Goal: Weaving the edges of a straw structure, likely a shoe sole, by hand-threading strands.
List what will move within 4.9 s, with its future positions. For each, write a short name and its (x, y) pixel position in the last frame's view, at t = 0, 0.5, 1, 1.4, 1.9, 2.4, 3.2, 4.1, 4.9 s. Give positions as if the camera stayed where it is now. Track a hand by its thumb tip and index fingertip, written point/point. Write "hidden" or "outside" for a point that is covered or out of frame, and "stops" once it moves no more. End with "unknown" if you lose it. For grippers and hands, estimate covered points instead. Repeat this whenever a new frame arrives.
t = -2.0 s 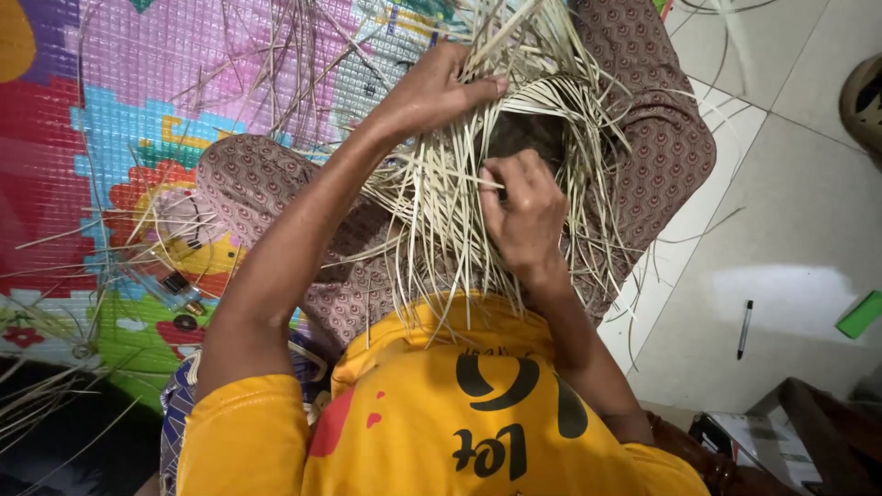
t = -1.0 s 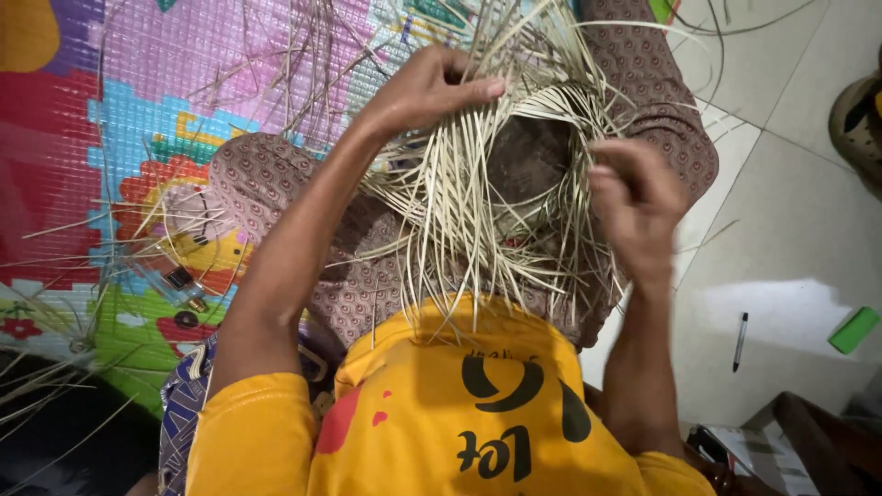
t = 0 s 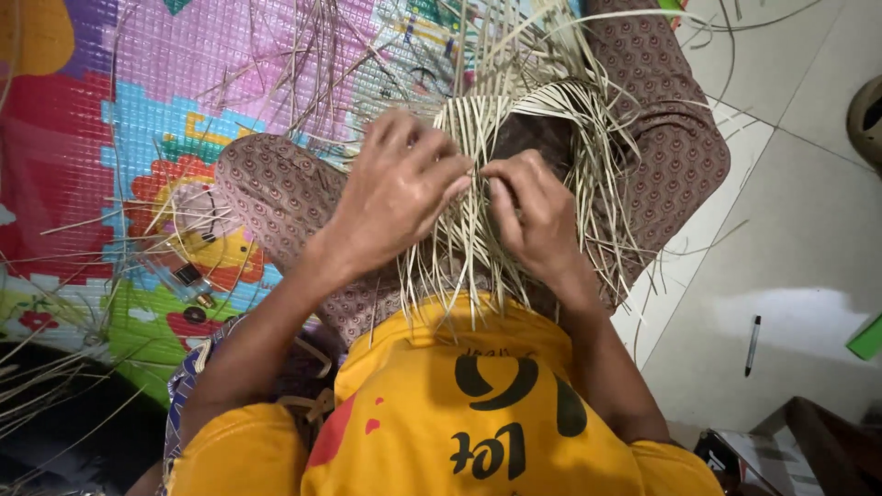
partly woven straw basket: (521, 154) (541, 156) (546, 163) (525, 165) (505, 158) (507, 156) (511, 154) (506, 157) (525, 155)
left hand: (466, 176)/(456, 166) (433, 194)/(432, 196) (341, 179)/(352, 182) (451, 129)/(434, 133) (401, 104)/(397, 107) (288, 93)/(290, 88) (270, 88)/(277, 82) (450, 80)/(439, 74) (476, 87)/(453, 105)
right hand: (497, 175)/(488, 168) (634, 107)/(626, 108) outside (577, 106)/(567, 81) (508, 114)/(518, 116) (515, 86)/(519, 87) (515, 93)/(520, 89) (513, 91)/(516, 96) (508, 168)/(501, 144)

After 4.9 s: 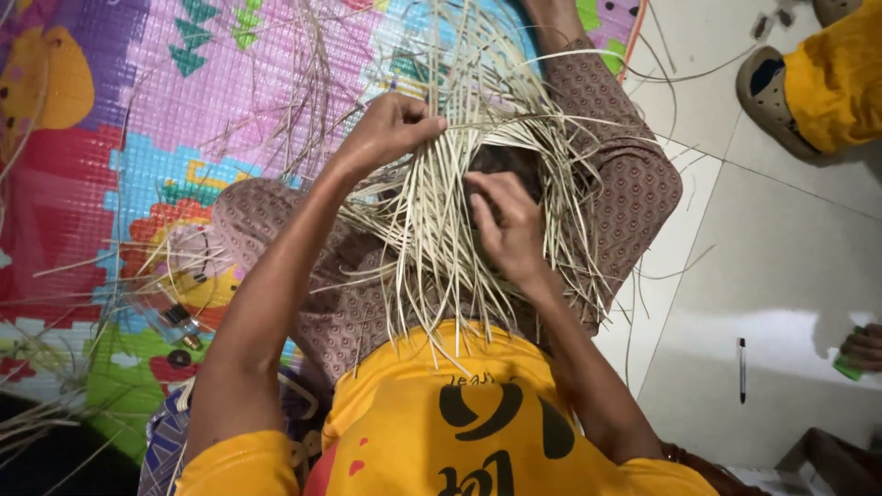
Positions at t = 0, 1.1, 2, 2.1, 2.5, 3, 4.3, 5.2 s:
left hand: (442, 128)/(424, 144) (437, 137)/(417, 153) (446, 138)/(437, 143) (448, 138)/(438, 144) (445, 140)/(435, 144) (445, 142)/(437, 145) (450, 148)/(440, 151) (447, 152)/(440, 152)
right hand: (477, 194)/(468, 173) (481, 182)/(453, 155) (471, 195)/(452, 162) (468, 192)/(458, 162) (462, 189)/(441, 172) (453, 160)/(451, 152) (467, 160)/(459, 156) (455, 149)/(455, 144)

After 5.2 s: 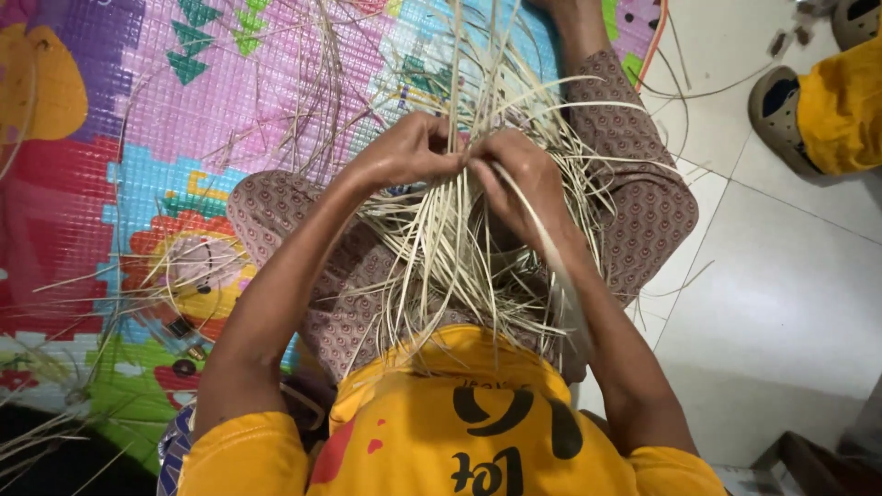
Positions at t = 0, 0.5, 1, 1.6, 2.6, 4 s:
partly woven straw basket: (496, 207) (495, 209) (498, 209) (500, 204) (492, 198) (518, 206)
left hand: (464, 167)/(457, 166) (459, 160)/(451, 159) (459, 161)/(454, 161) (468, 168)/(465, 161) (458, 147)/(456, 153) (475, 147)/(460, 152)
right hand: (472, 164)/(472, 159) (465, 174)/(473, 173) (469, 167)/(472, 160) (493, 118)/(471, 129) (483, 114)/(481, 100) (555, 248)/(550, 270)

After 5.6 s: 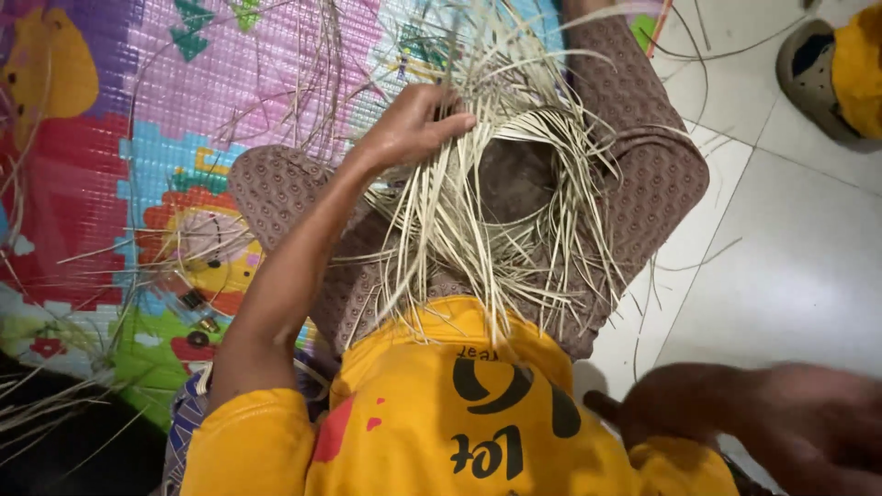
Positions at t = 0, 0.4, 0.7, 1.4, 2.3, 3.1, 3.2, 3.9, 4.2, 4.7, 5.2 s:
left hand: (471, 122)/(459, 129) (450, 132)/(431, 141) (455, 130)/(417, 144) (444, 129)/(444, 136) (444, 126)/(448, 113) (445, 125)/(447, 101) (445, 126)/(447, 101) (449, 123)/(452, 113) (445, 118)/(449, 105) (461, 130)/(454, 123) (457, 127)/(454, 135)
right hand: (864, 394)/(860, 399) (491, 230)/(481, 221) (482, 172)/(483, 170) (483, 138)/(462, 126) (465, 150)/(466, 125) (459, 141)/(449, 143) (459, 140)/(449, 142) (460, 144)/(456, 144) (461, 104)/(464, 115) (468, 132)/(475, 110) (474, 147)/(465, 140)

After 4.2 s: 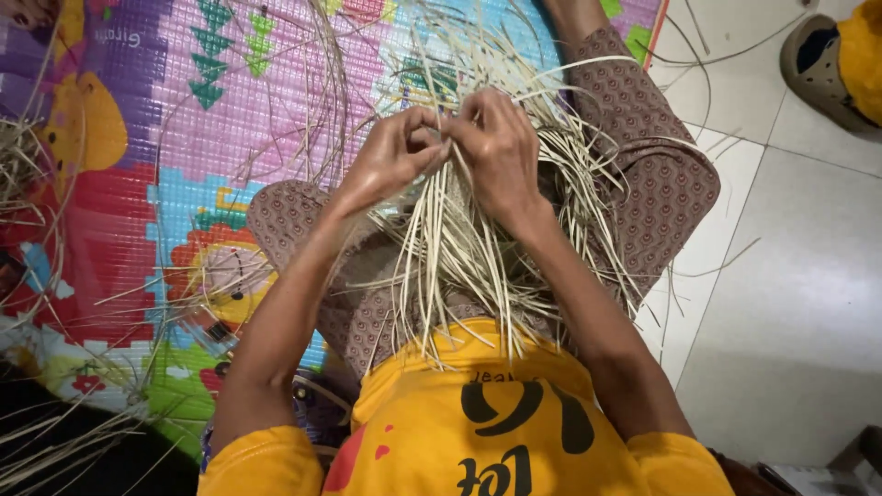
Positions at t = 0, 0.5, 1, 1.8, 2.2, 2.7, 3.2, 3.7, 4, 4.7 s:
partly woven straw basket: (504, 193) (503, 195) (503, 194) (514, 202) (520, 209) (512, 208) (516, 208) (515, 203) stops
bundle of loose straw strands: (339, 76) (339, 76) (339, 76) (339, 76) (339, 76) (339, 76) (339, 76) (339, 76) (322, 63) (338, 74)
left hand: (434, 143)/(437, 130) (451, 152)/(444, 146) (447, 150)/(445, 158) (469, 151)/(444, 152) (457, 110)/(460, 132) (468, 151)/(459, 159) (504, 150)/(474, 135) (477, 145)/(433, 119) (330, 99)/(330, 100) (332, 135)/(337, 134)
right hand: (448, 128)/(452, 138) (459, 153)/(463, 132) (466, 167)/(457, 161) (442, 186)/(447, 181) (450, 256)/(450, 243) (439, 263)/(435, 251) (479, 256)/(491, 240) (676, 184)/(671, 203) (698, 129)/(700, 126) (683, 122)/(686, 130)

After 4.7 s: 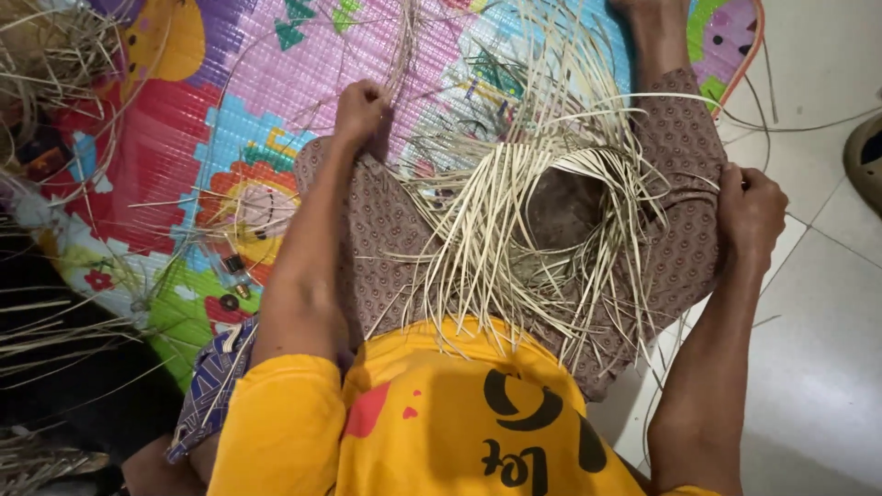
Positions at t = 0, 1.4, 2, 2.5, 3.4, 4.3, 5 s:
bundle of loose straw strands: (404, 48) (395, 62) (397, 44) (402, 43) (429, 0) (522, 46) (522, 46)
single long straw strand: hidden hidden hidden (414, 78) (426, 72) hidden (870, 223)
left hand: (384, 105)/(390, 105) (397, 95)/(399, 96) (398, 91)/(400, 94) (403, 90)/(404, 94) (387, 28)/(399, 47) (418, 20)/outside (876, 242)/(823, 240)
right hand: (732, 170)/(733, 180) (793, 134)/(800, 129) (422, 65)/(416, 64) (416, 84)/(412, 75) (379, 154)/(380, 159) unknown

